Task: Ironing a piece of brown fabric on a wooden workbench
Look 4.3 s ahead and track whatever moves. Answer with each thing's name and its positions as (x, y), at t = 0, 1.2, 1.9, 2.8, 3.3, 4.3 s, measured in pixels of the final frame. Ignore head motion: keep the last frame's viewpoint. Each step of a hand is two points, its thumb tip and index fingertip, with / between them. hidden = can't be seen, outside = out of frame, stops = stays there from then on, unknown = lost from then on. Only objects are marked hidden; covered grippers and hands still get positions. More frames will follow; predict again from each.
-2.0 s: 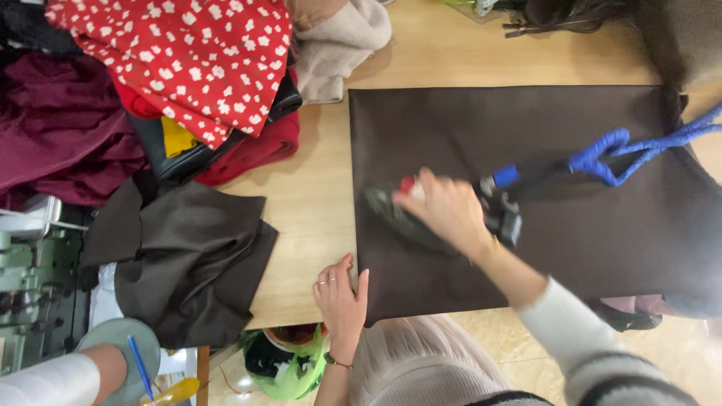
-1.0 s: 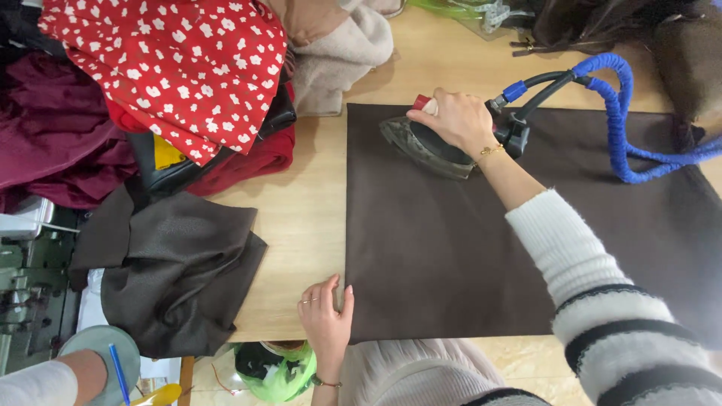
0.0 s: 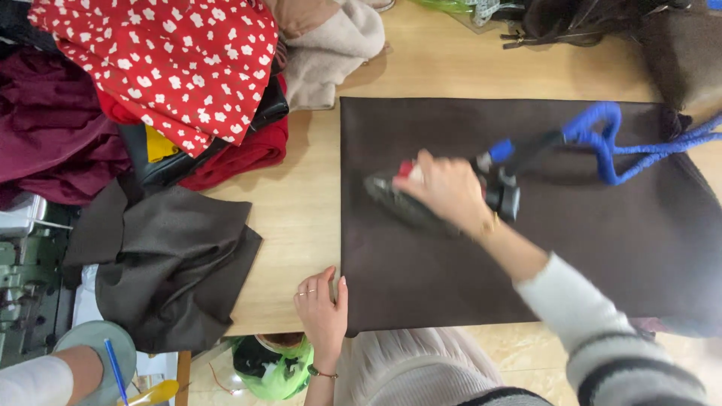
steam iron with blue hose: (440, 197) (410, 126) (472, 151) (487, 130) (469, 194) (404, 209)
left hand: (341, 278)/(333, 269) (341, 282)/(332, 272) (340, 278)/(332, 271) (418, 280)/(400, 249) (393, 284)/(389, 270) (339, 282)/(328, 272)
right hand: (395, 183)/(426, 169) (367, 96)/(397, 92) (432, 133)/(463, 119) (447, 111)/(477, 104) (426, 187)/(457, 173) (366, 175)/(399, 178)

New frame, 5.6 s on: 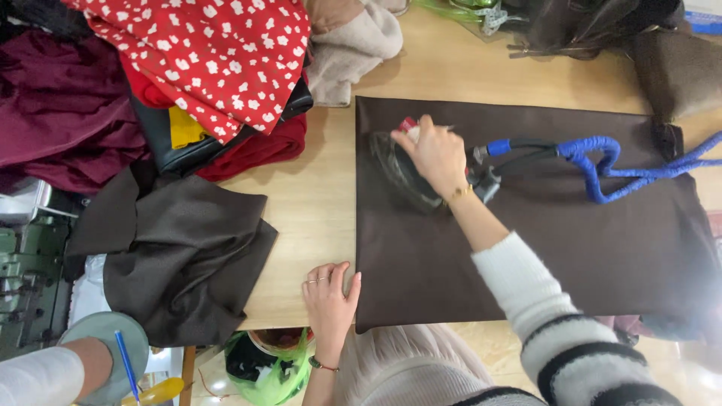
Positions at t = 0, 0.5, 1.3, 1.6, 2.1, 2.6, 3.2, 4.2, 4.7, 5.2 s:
steam iron with blue hose: (429, 167) (437, 172) (512, 175) (501, 117) (572, 238) (588, 147) (612, 244) outside outside outside
left hand: (357, 274)/(348, 265) (359, 274)/(349, 266) (445, 279)/(432, 244) (443, 276)/(425, 244) (434, 257)/(411, 233) (460, 259)/(438, 235) (462, 274)/(442, 249) unknown
right hand: (393, 135)/(425, 135) (398, 145)/(424, 136) (453, 178)/(483, 169) (442, 107)/(469, 101) (505, 273)/(519, 238) (505, 151)/(530, 136) (531, 270)/(549, 238) outside outside (675, 200)/(682, 200)

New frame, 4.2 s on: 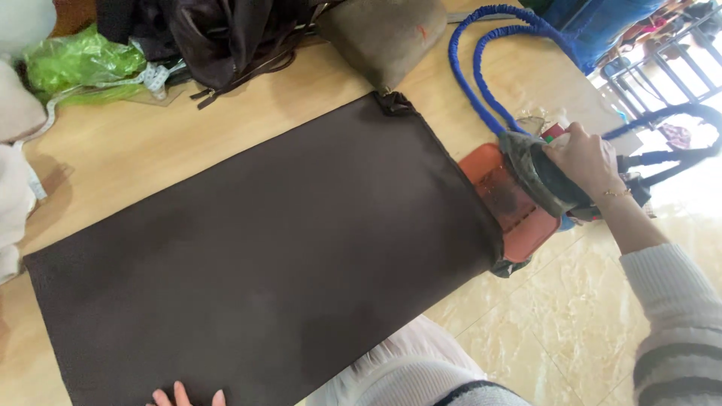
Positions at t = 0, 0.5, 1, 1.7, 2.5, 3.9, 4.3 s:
steam iron with blue hose: (564, 175) (528, 189) (508, 202) stops
large dark brown fabric piece: (276, 265) (276, 265) (273, 270) (273, 279) (272, 282) (272, 280) (278, 295)
right hand: (546, 146)/(570, 139) (507, 155)/(544, 131) (439, 161)/(443, 158) (434, 151)/(445, 154) (410, 171)/(404, 157) (443, 151)/(452, 142) (478, 160)/(489, 169)

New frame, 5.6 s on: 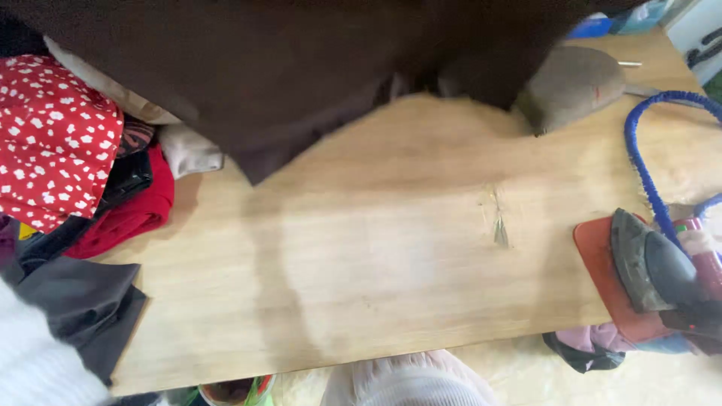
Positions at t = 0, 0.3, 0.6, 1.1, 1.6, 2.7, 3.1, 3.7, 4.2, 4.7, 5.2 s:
steam iron with blue hose: (671, 268) (671, 268) (671, 268) (671, 268) (671, 268) (671, 268) (675, 257) (586, 257) (525, 184) (548, 231) (536, 206)
large dark brown fabric piece: hidden (373, 106) (381, 171) (382, 195) (374, 199) (369, 179) stops

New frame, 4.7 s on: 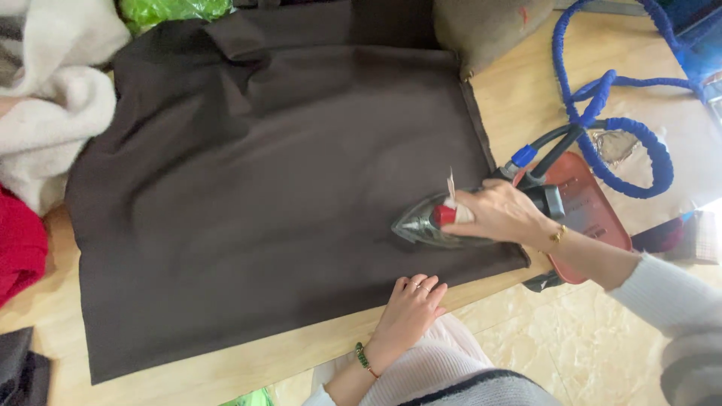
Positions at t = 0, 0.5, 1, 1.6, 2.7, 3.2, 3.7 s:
steam iron with blue hose: (474, 217) (459, 182) (465, 198) (473, 213) (435, 238) (351, 198) (350, 240)
left hand: (443, 311)/(439, 292) (453, 313)/(451, 296) (446, 311)/(442, 295) (450, 304)/(446, 287) (326, 307)/(307, 293) (319, 313)/(299, 297) (285, 324)/(270, 323)
right hand: (443, 227)/(457, 200) (434, 193)/(452, 168) (437, 211)/(456, 177) (439, 220)/(453, 188) (403, 257)/(408, 217) (302, 197)/(327, 172) (305, 257)/(317, 230)

